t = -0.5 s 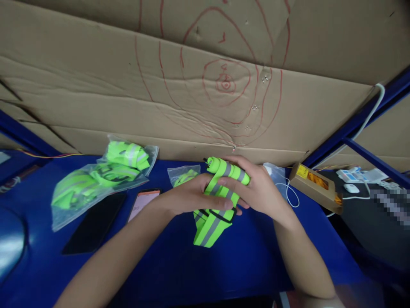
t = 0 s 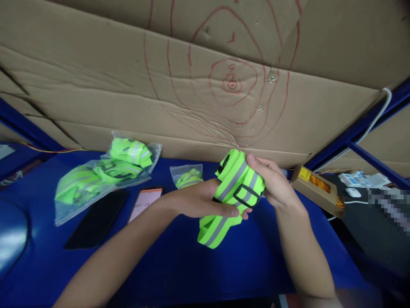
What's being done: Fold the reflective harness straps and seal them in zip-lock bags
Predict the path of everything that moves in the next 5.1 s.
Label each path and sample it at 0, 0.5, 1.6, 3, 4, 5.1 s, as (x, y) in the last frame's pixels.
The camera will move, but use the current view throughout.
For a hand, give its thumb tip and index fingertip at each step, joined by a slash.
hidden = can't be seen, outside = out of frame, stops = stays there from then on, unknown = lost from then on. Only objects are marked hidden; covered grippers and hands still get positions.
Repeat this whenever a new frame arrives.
neon green reflective harness: (232, 192) (230, 195) (237, 194) (232, 183) (222, 221) (217, 232)
left hand: (245, 214)/(250, 210) (242, 214)/(251, 207) (237, 207)/(248, 196) (241, 205)/(243, 196) (222, 246)/(223, 237) (221, 247)/(220, 249)
right hand: (244, 155)/(234, 167) (234, 160)/(229, 159) (231, 172)/(235, 151) (233, 158)/(233, 158) (231, 197)/(226, 202) (215, 231)/(215, 212)

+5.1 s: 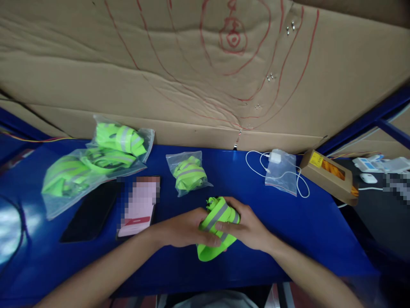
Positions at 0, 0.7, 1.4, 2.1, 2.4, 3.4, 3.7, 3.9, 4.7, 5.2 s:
neon green reflective harness: (218, 226) (229, 201) (226, 199) (215, 199) (209, 192) (228, 227) (227, 227) (226, 223) (220, 216) (224, 220)
clear zip-lock bag: (281, 172) (281, 172) (281, 172) (281, 172) (279, 169) (237, 169) (230, 184) (231, 182) (238, 174) (223, 187)
left hand: (223, 243)/(222, 243) (220, 206)/(212, 212) (222, 213)/(219, 184) (218, 200)/(219, 190) (212, 192)/(212, 183) (230, 240)/(231, 215) (229, 242)/(232, 203) (229, 235)/(230, 198) (226, 227)/(222, 190) (222, 232)/(230, 204)
right hand: (216, 225)/(216, 203) (234, 198)/(225, 196) (235, 202)/(225, 187) (242, 192)/(234, 179) (286, 185)/(277, 179) (241, 188)/(237, 188) (228, 202)/(230, 204) (230, 196)/(230, 196) (239, 204)/(227, 196) (237, 196)/(233, 188)

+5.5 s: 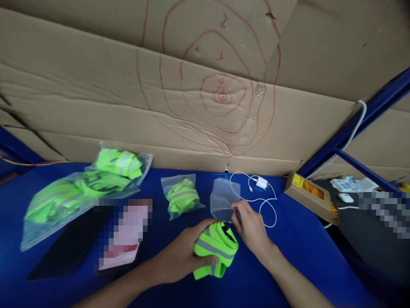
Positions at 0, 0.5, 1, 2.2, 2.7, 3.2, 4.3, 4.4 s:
neon green reflective harness: (216, 248) (213, 243) (213, 242) (205, 218) (208, 224) (209, 223) (210, 215) (210, 215)
clear zip-lock bag: (225, 198) (237, 195) (223, 195) (212, 198) (212, 193) (204, 192) (214, 208) (214, 208)
left hand: (218, 260)/(221, 223) (217, 247)/(211, 211) (218, 247)/(218, 216) (209, 218)/(202, 203) (202, 221)/(203, 206) (210, 221)/(212, 210) (212, 229)/(212, 215) (210, 227)/(208, 214)
right hand: (235, 213)/(230, 211) (231, 216)/(228, 220) (229, 227)/(223, 226) (219, 226)/(219, 229) (214, 229)/(208, 215) (217, 224)/(216, 219) (227, 228)/(214, 217) (226, 224)/(214, 217)

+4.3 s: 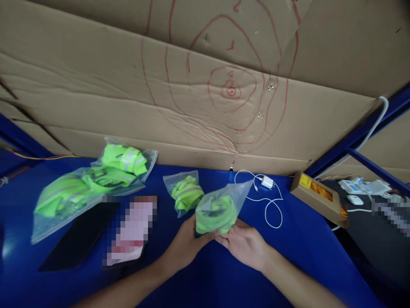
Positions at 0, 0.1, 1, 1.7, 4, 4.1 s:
neon green reflective harness: (216, 215) (216, 214) (219, 220) (225, 253) (212, 256) (212, 255)
clear zip-lock bag: (221, 209) (221, 209) (222, 219) (228, 255) (213, 259) (213, 258)
left hand: (218, 228)/(217, 214) (215, 226)/(213, 212) (220, 237)/(220, 211) (221, 233)/(221, 216) unknown
right hand: (233, 229)/(220, 217) (232, 224)/(219, 216) (245, 212)/(237, 211) (244, 217)/(235, 226) (229, 219)/(230, 222) (229, 219)/(231, 222)

